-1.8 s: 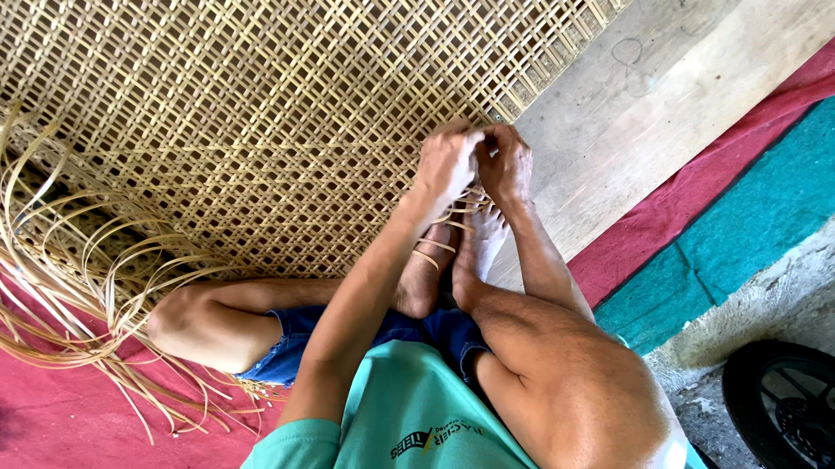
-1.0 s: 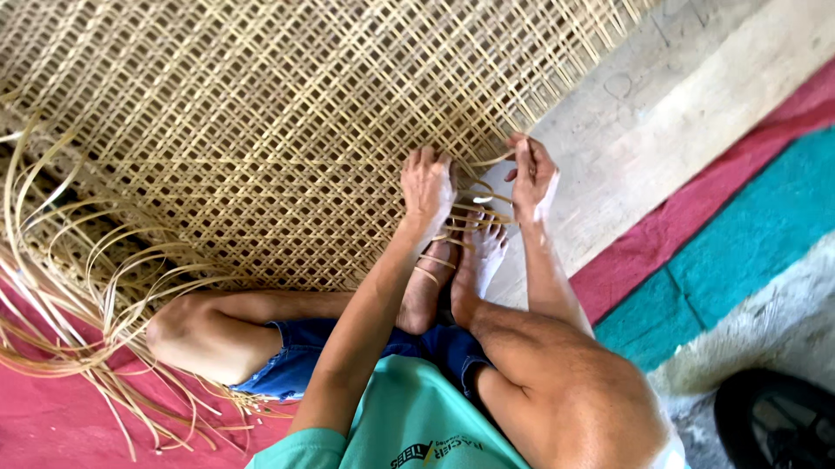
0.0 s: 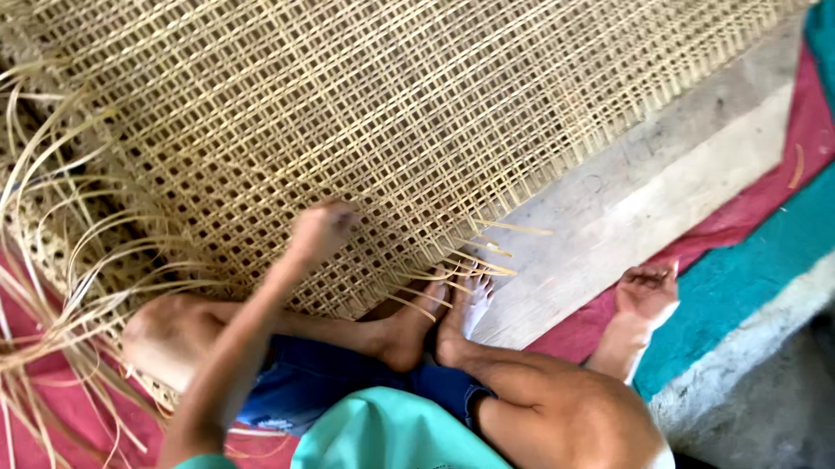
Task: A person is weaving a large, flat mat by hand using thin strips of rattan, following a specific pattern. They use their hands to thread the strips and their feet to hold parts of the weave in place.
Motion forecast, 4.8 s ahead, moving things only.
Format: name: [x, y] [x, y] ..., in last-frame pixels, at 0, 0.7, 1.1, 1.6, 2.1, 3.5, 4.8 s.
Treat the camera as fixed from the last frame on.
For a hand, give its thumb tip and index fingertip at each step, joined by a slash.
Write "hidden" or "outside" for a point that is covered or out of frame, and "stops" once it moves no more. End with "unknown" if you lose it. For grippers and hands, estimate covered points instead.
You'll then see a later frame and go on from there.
left hand: [357, 218]/[359, 208] [225, 120]/[227, 112] [214, 109]/[212, 103] [255, 119]/[256, 112] [254, 115]/[253, 107] [248, 115]/[247, 106] [246, 119]/[246, 111]
right hand: [665, 244]/[656, 244] [506, 73]/[492, 93] [519, 51]/[492, 56] [520, 54]/[492, 56] [543, 53]/[508, 48] [581, 18]/[546, 24] [577, 63]/[544, 67]

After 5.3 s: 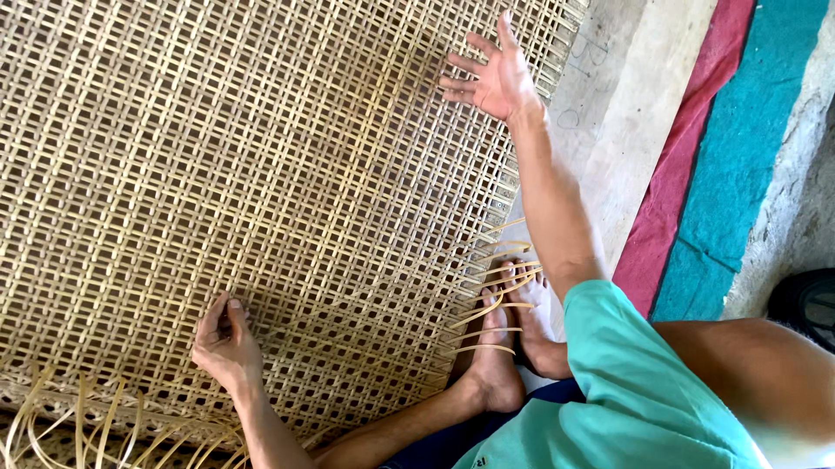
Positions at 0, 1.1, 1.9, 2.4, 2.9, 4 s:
right hand: [506, 20]/[466, 37] [534, 9]/[493, 26] outside/[499, 6] outside outside [509, 8]/[473, 21]

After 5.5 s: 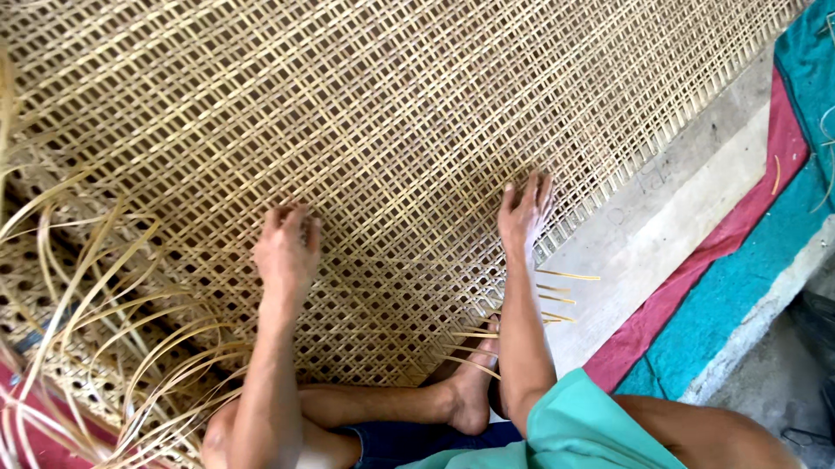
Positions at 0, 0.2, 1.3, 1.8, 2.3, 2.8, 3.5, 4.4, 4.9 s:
left hand: [315, 224]/[307, 214] [321, 227]/[313, 214] [319, 255]/[314, 266] [320, 241]/[306, 267] [325, 238]/[307, 264] [327, 234]/[311, 261] [327, 232]/[308, 260] [328, 232]/[320, 248] [330, 242]/[318, 262]
right hand: [510, 185]/[536, 171] [478, 193]/[506, 175] [461, 97]/[422, 92] [498, 84]/[450, 71] [523, 66]/[475, 55] [538, 53]/[488, 43] [549, 60]/[500, 51] [512, 88]/[468, 76] [520, 105]/[476, 95]

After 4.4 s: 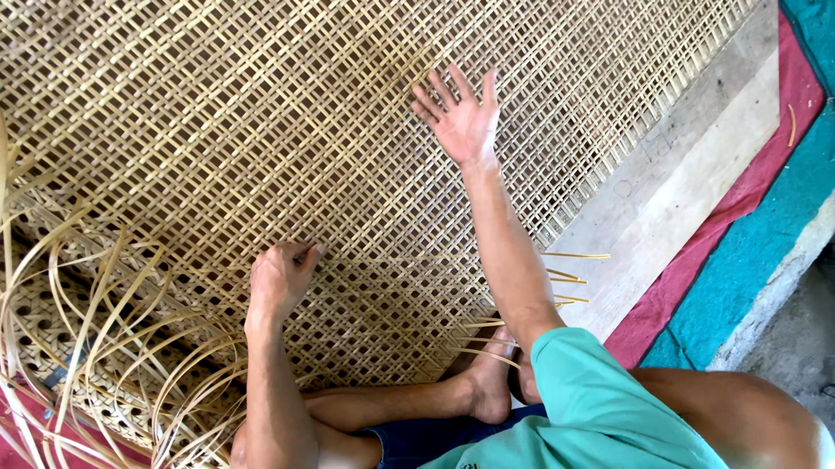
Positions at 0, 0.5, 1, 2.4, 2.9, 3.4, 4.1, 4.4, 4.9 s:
left hand: [323, 246]/[317, 263] [325, 256]/[316, 278] [318, 247]/[313, 268] [314, 255]/[310, 264] [312, 253]/[300, 279] [314, 249]/[306, 267] [323, 260]/[314, 283] [323, 261]/[313, 287] [249, 235]/[242, 229]
right hand: [494, 76]/[449, 68] [506, 92]/[460, 86] [523, 63]/[480, 58] [443, 28]/[430, 30] [428, 48]/[407, 48] [400, 78]/[374, 79] [353, 137]/[321, 124] [354, 136]/[321, 125] [304, 173]/[288, 167]

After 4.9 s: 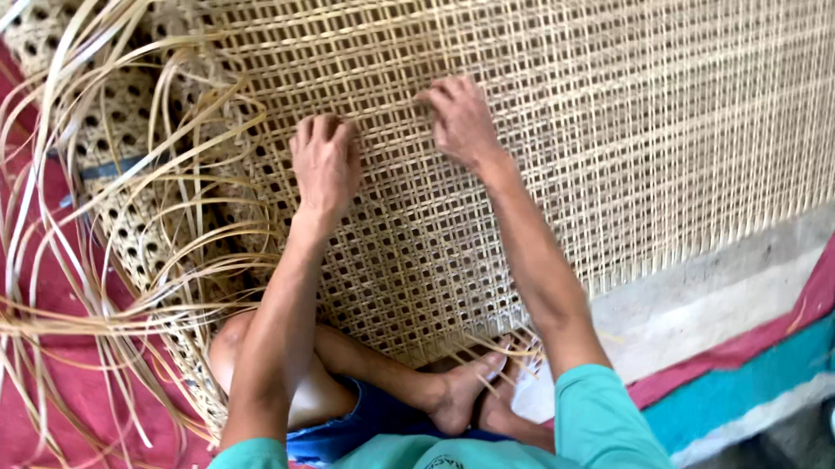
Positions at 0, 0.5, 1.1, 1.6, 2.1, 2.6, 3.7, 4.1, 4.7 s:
long thin rattan strip: hidden hidden [361, 112] [316, 153] [319, 149] [467, 200] [395, 200] [317, 181] [270, 142]
left hand: [356, 139]/[353, 130] [340, 137]/[345, 111] [333, 147]/[349, 119] [321, 201]/[323, 213] [325, 197]/[319, 200] [360, 175]/[376, 168] [143, 94]/[124, 109] [428, 210]/[442, 190] [268, 158]/[272, 157]
right hand: [432, 114]/[421, 100] [414, 110]/[404, 105] [378, 115]/[373, 112] [317, 140]/[312, 122] [364, 174]/[355, 159] [600, 254]/[591, 249] [610, 254]/[609, 245] [438, 169]/[432, 163] [276, 143]/[287, 143]

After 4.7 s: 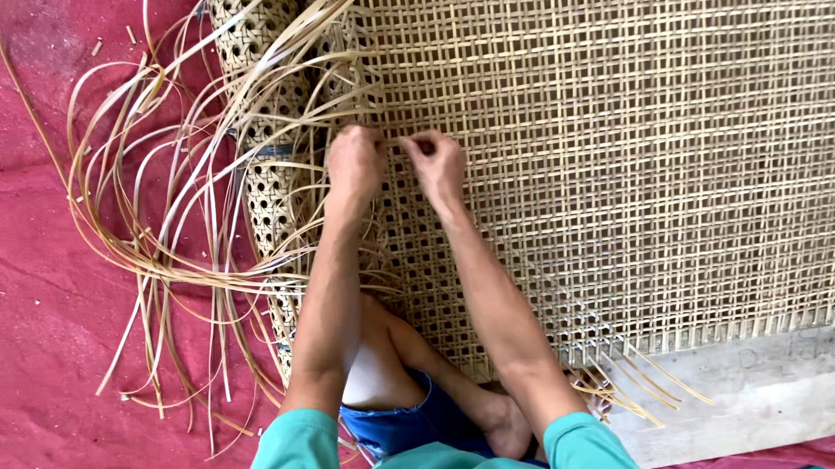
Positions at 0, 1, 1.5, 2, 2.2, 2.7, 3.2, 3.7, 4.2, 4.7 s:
long thin rattan strip: [390, 142] [371, 135] [427, 138] [395, 138] [388, 138] [390, 139] [384, 146] [422, 151] [429, 151] [430, 151]
left hand: [383, 157]/[386, 156] [352, 147]/[361, 141] [406, 136]/[410, 127] [373, 142]/[382, 142] [371, 144]/[381, 138] [374, 153]/[380, 148] [368, 157]/[374, 153] [399, 146]/[409, 146] [359, 141]/[361, 125] [364, 140]/[347, 129]
right hand: [399, 142]/[406, 144] [380, 133]/[388, 138] [435, 143]/[439, 143] [407, 134]/[410, 134] [400, 129]/[412, 131] [404, 135]/[412, 134] [393, 151]/[407, 157] [430, 157]/[437, 157] [473, 161]/[473, 161] [473, 150]/[480, 143]

